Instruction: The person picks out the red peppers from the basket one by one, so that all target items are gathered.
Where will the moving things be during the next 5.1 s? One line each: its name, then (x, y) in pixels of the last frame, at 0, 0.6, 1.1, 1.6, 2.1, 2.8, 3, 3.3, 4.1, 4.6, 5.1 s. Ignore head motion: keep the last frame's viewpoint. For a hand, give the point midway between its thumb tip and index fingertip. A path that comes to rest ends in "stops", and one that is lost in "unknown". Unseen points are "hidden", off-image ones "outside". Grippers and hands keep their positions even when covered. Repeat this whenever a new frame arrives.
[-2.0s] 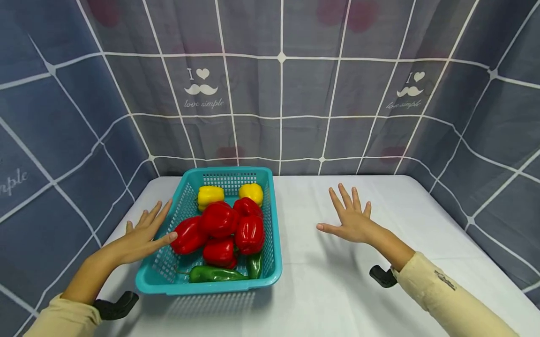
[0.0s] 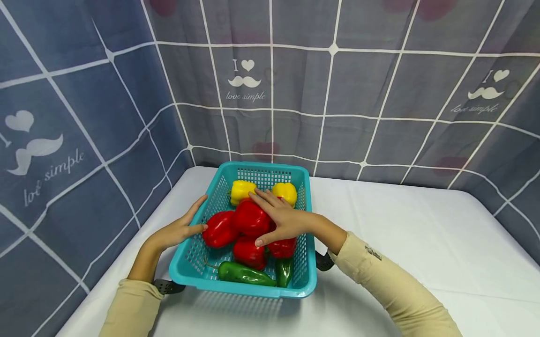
red bell pepper: (252, 217) (254, 218) (256, 221) (258, 219) (264, 215) (297, 201) (309, 198) (326, 201) (340, 209) (338, 213) (336, 216)
right hand: (250, 218) (251, 220) (251, 224) (254, 221) (262, 216) (293, 201) (306, 200) (323, 204) (335, 211) (332, 215) (330, 219)

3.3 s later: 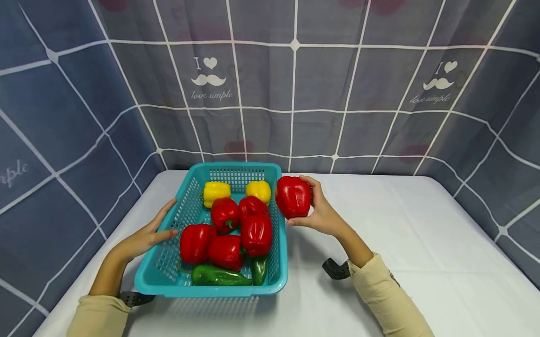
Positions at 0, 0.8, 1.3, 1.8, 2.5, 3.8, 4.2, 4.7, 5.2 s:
red bell pepper: (293, 197) (309, 203) (308, 207) (307, 210) (306, 213) (307, 215) (310, 210) stops
right hand: (292, 200) (305, 205) (304, 209) (303, 213) (302, 214) (301, 213) (294, 209) (267, 212) (249, 222)

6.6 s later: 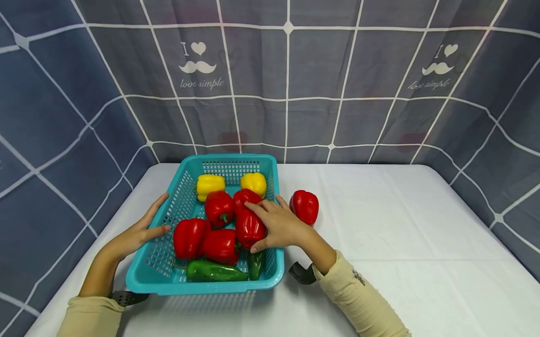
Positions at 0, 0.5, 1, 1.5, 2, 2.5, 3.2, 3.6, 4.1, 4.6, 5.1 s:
red bell pepper: (251, 228) (251, 228) (251, 224) (256, 215) (270, 207) (280, 202) (306, 192) (322, 188) (336, 196) (339, 201) (337, 206)
right hand: (245, 227) (245, 227) (245, 225) (251, 216) (265, 209) (276, 202) (303, 193) (319, 190) (334, 196) (336, 201) (334, 205)

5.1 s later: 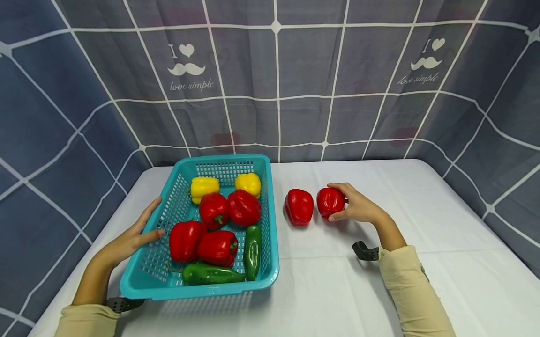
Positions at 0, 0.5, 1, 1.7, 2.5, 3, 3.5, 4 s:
right hand: (328, 203) (327, 204) (329, 204) (336, 205) (333, 197) (314, 196) (283, 206) (231, 197)

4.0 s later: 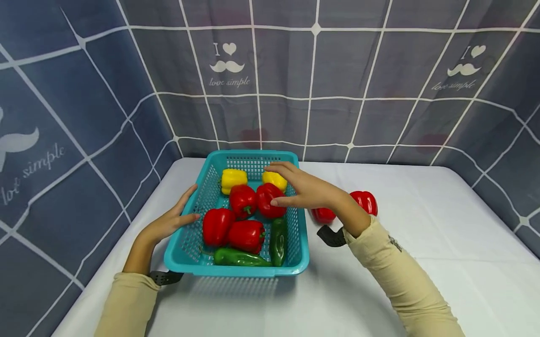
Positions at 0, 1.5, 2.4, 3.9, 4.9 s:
red bell pepper: (218, 227) (211, 228) (212, 227) (245, 208) (289, 197)
right hand: (266, 188) (206, 230) (205, 229) (240, 213) (284, 198)

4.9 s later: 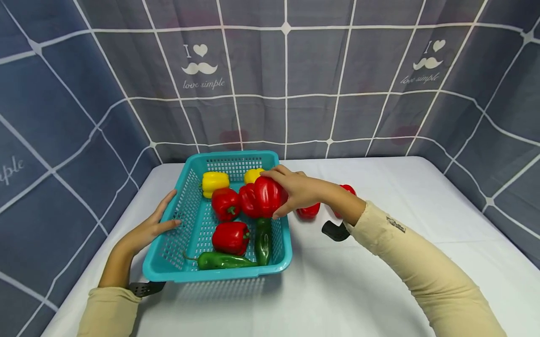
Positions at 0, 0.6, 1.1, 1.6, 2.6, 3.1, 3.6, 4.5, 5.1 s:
red bell pepper: (270, 195) (290, 193) (318, 185) (343, 183) (380, 192) (375, 196) (374, 198) stops
right hand: (265, 196) (287, 194) (316, 187) (342, 184) (381, 194) (377, 198) (375, 201) (374, 195) (361, 183)

